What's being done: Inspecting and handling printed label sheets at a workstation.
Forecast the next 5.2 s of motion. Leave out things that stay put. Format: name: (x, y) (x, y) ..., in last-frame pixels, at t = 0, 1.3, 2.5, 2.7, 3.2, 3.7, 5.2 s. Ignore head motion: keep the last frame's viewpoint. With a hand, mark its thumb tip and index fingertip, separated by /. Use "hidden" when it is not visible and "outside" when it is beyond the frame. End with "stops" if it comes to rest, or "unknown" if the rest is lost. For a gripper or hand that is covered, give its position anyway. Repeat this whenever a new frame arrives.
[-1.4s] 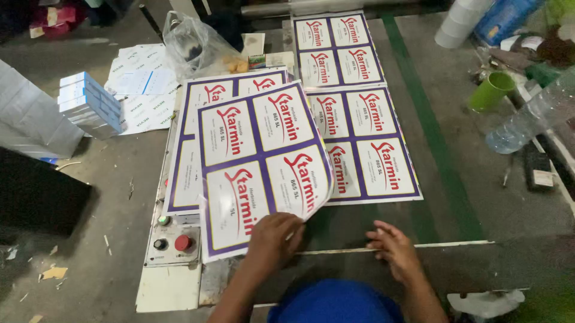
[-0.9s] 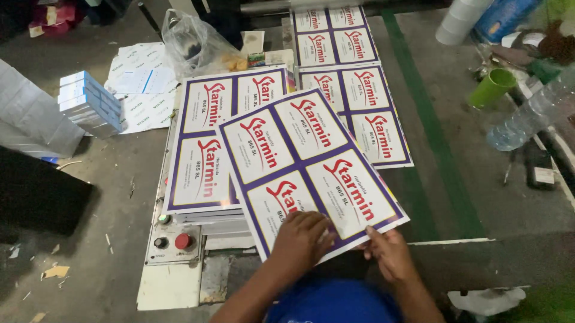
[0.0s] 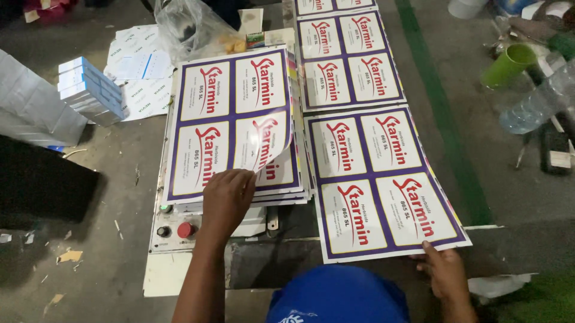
Starmin label sheet: (379, 178) (337, 40) (337, 40) (337, 40) (337, 40) (337, 40) hidden
Starmin label sheet: (234, 121) (308, 164) (369, 163) (365, 150) (333, 23) stops
Starmin label sheet: hidden (213, 121) (240, 133) (238, 135) (278, 164) (332, 171) (332, 37)
Starmin label sheet: hidden hidden hidden hidden (191, 135) (191, 135) (230, 165)
left hand: (254, 180)/(251, 179) (315, 217)/(311, 204) (273, 192)/(270, 190) (276, 198)/(273, 195) (347, 235)/(341, 228) (278, 192)/(273, 181) (301, 214)/(299, 213)
right hand: (426, 244)/(424, 239) (382, 221)/(376, 216) (420, 223)/(418, 221) (418, 208)/(413, 209) (359, 230)/(352, 228) (409, 227)/(405, 224) (396, 225)/(392, 218)

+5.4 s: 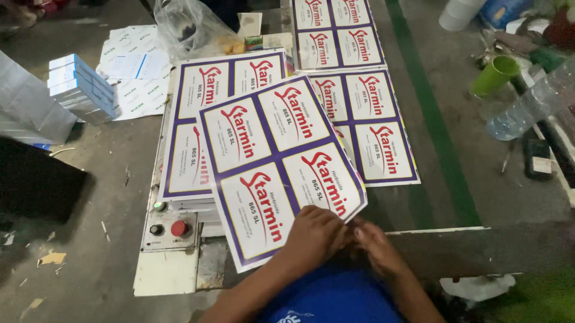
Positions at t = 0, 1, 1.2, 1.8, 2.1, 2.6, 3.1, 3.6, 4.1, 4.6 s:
Starmin label sheet: (279, 164) (384, 177) (384, 179) (363, 151) (339, 33) stops
Starmin label sheet: (193, 126) (235, 121) (236, 119) (247, 133) (262, 146) (299, 163) (368, 172) (373, 179) (362, 148) (346, 70)
Starmin label sheet: hidden hidden hidden hidden (202, 124) (202, 124) (202, 124) (240, 116) (248, 134) (283, 164)
left hand: (342, 234)/(337, 229) (261, 186)/(259, 177) (254, 174)/(251, 173) (274, 187)/(270, 185) (299, 208)/(297, 207) (326, 228)/(323, 213) (267, 195)/(261, 176) (258, 179)/(254, 178) (274, 194)/(272, 191) (344, 231)/(339, 226)
right hand: (359, 231)/(348, 224) (434, 244)/(431, 240) (431, 247)/(428, 243) (404, 209)/(401, 209) (390, 224)/(384, 217) (372, 222)/(366, 219) (429, 233)/(426, 229) (434, 245)/(431, 240) (417, 209)/(412, 211) (360, 228)/(349, 227)

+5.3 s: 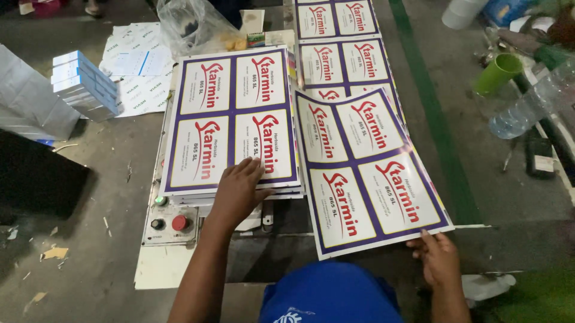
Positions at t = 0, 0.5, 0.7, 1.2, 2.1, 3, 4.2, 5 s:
Starmin label sheet: (367, 168) (379, 177) (373, 172) (347, 61) stops
Starmin label sheet: (233, 117) (232, 115) (235, 116) (249, 126) (341, 167) (370, 170) (340, 17) (340, 17)
Starmin label sheet: hidden hidden hidden hidden (230, 115) (236, 115) (311, 155) (378, 174)
Starmin label sheet: hidden hidden hidden hidden hidden hidden (212, 118) (236, 115)
left hand: (269, 190)/(264, 170) (255, 170)/(252, 168) (267, 177)/(264, 175) (278, 190)/(275, 188) (278, 183)/(275, 175) (274, 176)/(269, 177) (309, 210)/(305, 199) (259, 173)/(257, 169)
right hand: (424, 231)/(420, 227) (439, 245)/(436, 242) (427, 241)/(424, 237) (410, 213)/(410, 206) (408, 227)/(406, 224) (423, 236)/(421, 233) (382, 222)/(378, 216) (438, 246)/(435, 241)

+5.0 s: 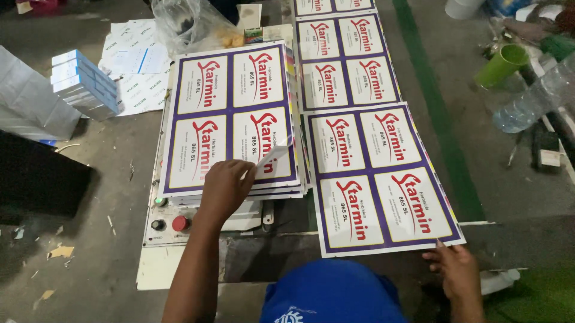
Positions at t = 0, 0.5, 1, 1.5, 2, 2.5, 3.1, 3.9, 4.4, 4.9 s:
Starmin label sheet: (376, 174) (361, 149) (349, 87) (349, 87) (349, 87) (349, 87) (349, 87) (349, 87) (349, 87) hidden
Starmin label sheet: (230, 117) (234, 128) (269, 161) (321, 166) (374, 175) (365, 170) (328, 3) stops
Starmin label sheet: hidden hidden (221, 118) (221, 118) (221, 118) (223, 121) (240, 139) (291, 161) (376, 164) (361, 156)
Starmin label sheet: hidden hidden hidden hidden hidden hidden (289, 192) (216, 185) (250, 135) (234, 140)
left hand: (255, 174)/(253, 170) (266, 183)/(262, 182) (331, 225)/(327, 223) (289, 197)/(287, 188) (264, 187)/(259, 174) (248, 174)/(244, 174) (258, 184)/(255, 188) (342, 239)/(341, 222) (275, 199)/(260, 182) (264, 209)/(262, 196)
right hand: (439, 244)/(436, 239) (418, 208)/(415, 205) (357, 228)/(347, 215) (388, 220)/(385, 216) (433, 237)/(429, 233) (414, 231)/(413, 229) (406, 219)/(407, 211) (364, 215)/(360, 212) (433, 229)/(430, 225) (412, 216)/(408, 214)

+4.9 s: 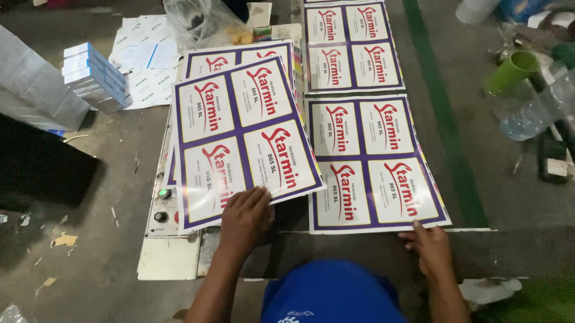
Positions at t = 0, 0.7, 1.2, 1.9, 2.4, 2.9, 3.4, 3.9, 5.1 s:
Starmin label sheet: (368, 159) outside outside outside outside outside outside outside hidden
Starmin label sheet: (243, 136) (268, 158) (302, 173) (377, 188) (361, 157) (345, 72) stops
Starmin label sheet: (216, 65) (216, 65) (216, 65) (216, 65) (230, 118) (217, 105) (291, 145) (371, 175) outside
Starmin label sheet: hidden hidden hidden hidden hidden hidden (187, 111) (187, 111) (235, 147)
left hand: (268, 207)/(267, 194) (304, 220)/(306, 208) (332, 237)/(328, 223) (260, 188)/(253, 173) (250, 177)/(245, 179) (241, 160)/(240, 156) (321, 227)/(321, 211) (253, 193)/(252, 180) (321, 226)/(320, 216)
right hand: (416, 222)/(412, 219) (353, 223)/(349, 211) (372, 216)/(366, 214) (422, 245)/(417, 242) (412, 210)/(409, 208) (381, 217)/(378, 210) (345, 212)/(340, 208) (422, 243)/(419, 240) (344, 225)/(337, 218)

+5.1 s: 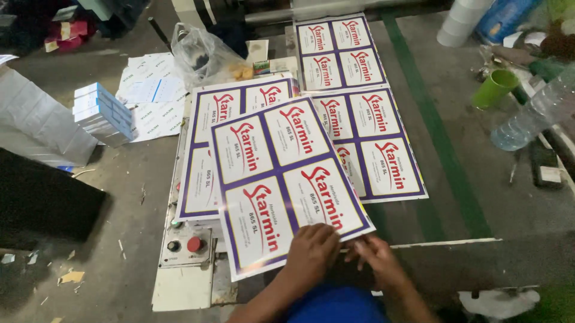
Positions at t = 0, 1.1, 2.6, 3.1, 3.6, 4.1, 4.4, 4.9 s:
Starmin label sheet: (282, 178) (386, 202) (350, 117) stops
Starmin label sheet: (202, 148) (246, 148) (315, 186) (383, 196) (376, 195) (354, 156) stops
Starmin label sheet: hidden hidden (218, 154) (242, 146) (248, 153) (247, 156) (264, 170) (282, 181)
left hand: (337, 248)/(336, 238) (268, 206)/(264, 205) (308, 233)/(305, 220) (265, 216)/(264, 210) (268, 211)/(265, 209) (268, 221)/(268, 217) (309, 246)/(309, 236) (292, 258)/(293, 244)
right hand: (358, 246)/(350, 239) (448, 274)/(446, 272) (385, 244)/(382, 242) (444, 264)/(442, 260) (434, 270)/(431, 266) (419, 245)/(418, 240) (348, 248)/(344, 237) (354, 248)/(351, 245)

